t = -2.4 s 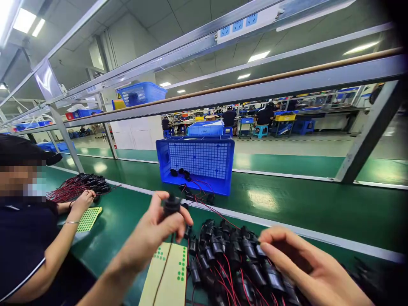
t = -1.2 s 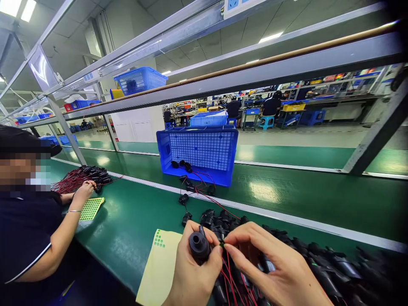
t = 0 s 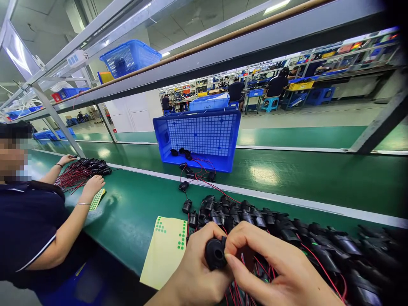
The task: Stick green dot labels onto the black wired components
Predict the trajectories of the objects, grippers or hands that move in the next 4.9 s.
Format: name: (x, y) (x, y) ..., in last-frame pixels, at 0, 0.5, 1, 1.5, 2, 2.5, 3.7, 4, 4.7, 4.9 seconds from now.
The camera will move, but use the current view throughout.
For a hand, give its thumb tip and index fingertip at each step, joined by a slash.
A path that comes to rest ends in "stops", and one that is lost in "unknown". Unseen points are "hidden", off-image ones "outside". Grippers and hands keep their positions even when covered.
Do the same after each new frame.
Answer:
black wired pump component: (216, 253) (214, 257) (217, 239) (216, 239) (216, 238) (217, 236) (225, 235) (229, 229) (220, 234) (221, 233)
green dot label: hidden hidden (220, 244) (219, 248) hidden hidden (227, 238) (231, 231) (226, 236) (225, 238)
left hand: (235, 265)/(223, 257) (234, 279)/(233, 258) (215, 254)/(223, 229) (216, 246)/(230, 237) (216, 245)/(230, 230) (214, 242)/(230, 240) (224, 240)/(231, 227) (217, 235)/(219, 222) (217, 244)/(219, 236) (216, 241)/(220, 232)
right hand: (231, 249)/(232, 267) (227, 256)/(210, 242) (225, 244)/(211, 225) (225, 245)/(211, 225) (227, 241)/(212, 222) (226, 238)/(213, 222) (232, 238)/(218, 224) (235, 235)/(223, 222) (239, 237)/(218, 233) (236, 235)/(219, 234)

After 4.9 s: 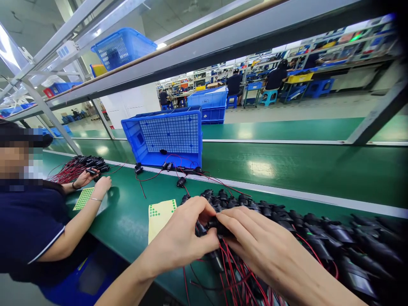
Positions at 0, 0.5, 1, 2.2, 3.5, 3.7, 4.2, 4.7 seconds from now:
black wired pump component: (219, 226) (222, 231) (223, 224) (218, 216) (181, 214) (182, 214) (188, 214) (188, 214)
yellow sheet of green dot labels: (161, 221) (161, 221) (161, 221) (161, 221) (161, 221) (130, 238) (128, 233) (140, 269)
green dot label: (222, 231) (219, 235) (224, 227) (223, 215) hidden hidden hidden hidden
left hand: (213, 235)/(217, 226) (213, 237)/(219, 227) (213, 232)/(217, 216) (188, 215)/(191, 201) unknown
right hand: (233, 228)/(216, 227) (234, 230)/(216, 226) (227, 227)/(215, 215) (211, 221)/(211, 208) (175, 214)/(179, 208) (175, 214)/(177, 206) (183, 217)/(184, 222) (190, 229)/(185, 229)

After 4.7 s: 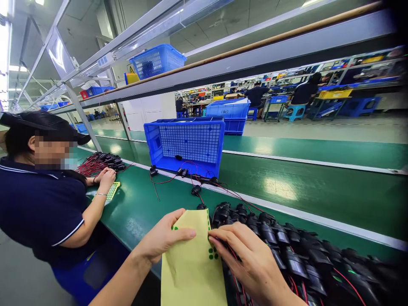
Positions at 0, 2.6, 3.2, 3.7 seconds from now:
black wired pump component: (196, 190) (190, 143) (204, 240) (224, 262)
yellow sheet of green dot labels: (191, 262) (172, 243) stops
green dot label: hidden (342, 230) (256, 238) (243, 256)
left hand: (200, 233)/(198, 225) (192, 143)/(188, 143) (219, 259)/(215, 235) (239, 292)/(227, 252)
right hand: (216, 237)/(209, 237) (353, 225)/(343, 254) (255, 229)/(257, 245) (241, 247)/(250, 269)

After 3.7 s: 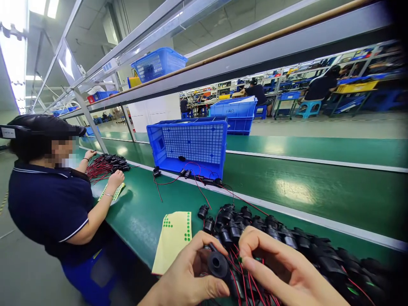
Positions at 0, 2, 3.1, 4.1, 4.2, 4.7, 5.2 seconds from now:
black wired pump component: (218, 264) (217, 268) (215, 259) (215, 260) (215, 260) (217, 258) (222, 256)
green dot label: (240, 259) hidden hidden hidden hidden (218, 261) (222, 260)
left hand: (233, 296)/(225, 255) (228, 287)/(224, 263) (214, 266)/(223, 257) (212, 269)/(223, 259) (212, 269)/(223, 261) (211, 263)/(225, 256) (210, 259)/(217, 246)

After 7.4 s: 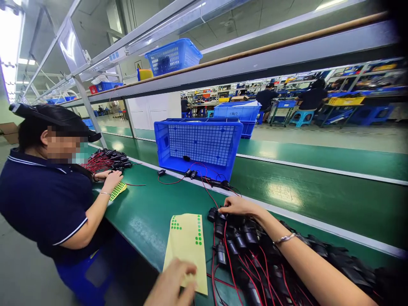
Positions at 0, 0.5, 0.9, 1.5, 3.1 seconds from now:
black wired pump component: hidden hidden (218, 182) (218, 182) (231, 164)
yellow sheet of green dot labels: (186, 250) (185, 252) (203, 252) (226, 244) (218, 230)
left hand: (197, 280)/(197, 267) (182, 226)/(179, 223) (206, 234)/(193, 233) (223, 246)/(207, 237) (228, 167)/(236, 159)
right hand: (219, 210)/(220, 207) (217, 210)/(219, 208) (217, 246)/(213, 251) (233, 254)/(224, 252) (322, 221)/(315, 211)

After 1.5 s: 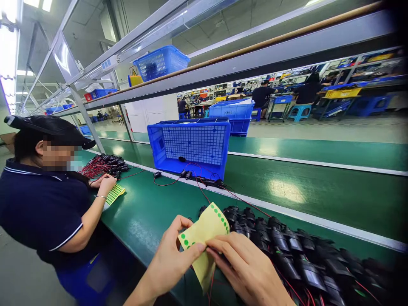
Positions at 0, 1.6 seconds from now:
black wired pump component: (209, 182) (219, 164)
yellow sheet of green dot labels: (205, 241) (200, 228)
left hand: (206, 243)/(193, 235) (216, 167)/(222, 159)
right hand: (213, 250)/(207, 249) (293, 215)/(288, 206)

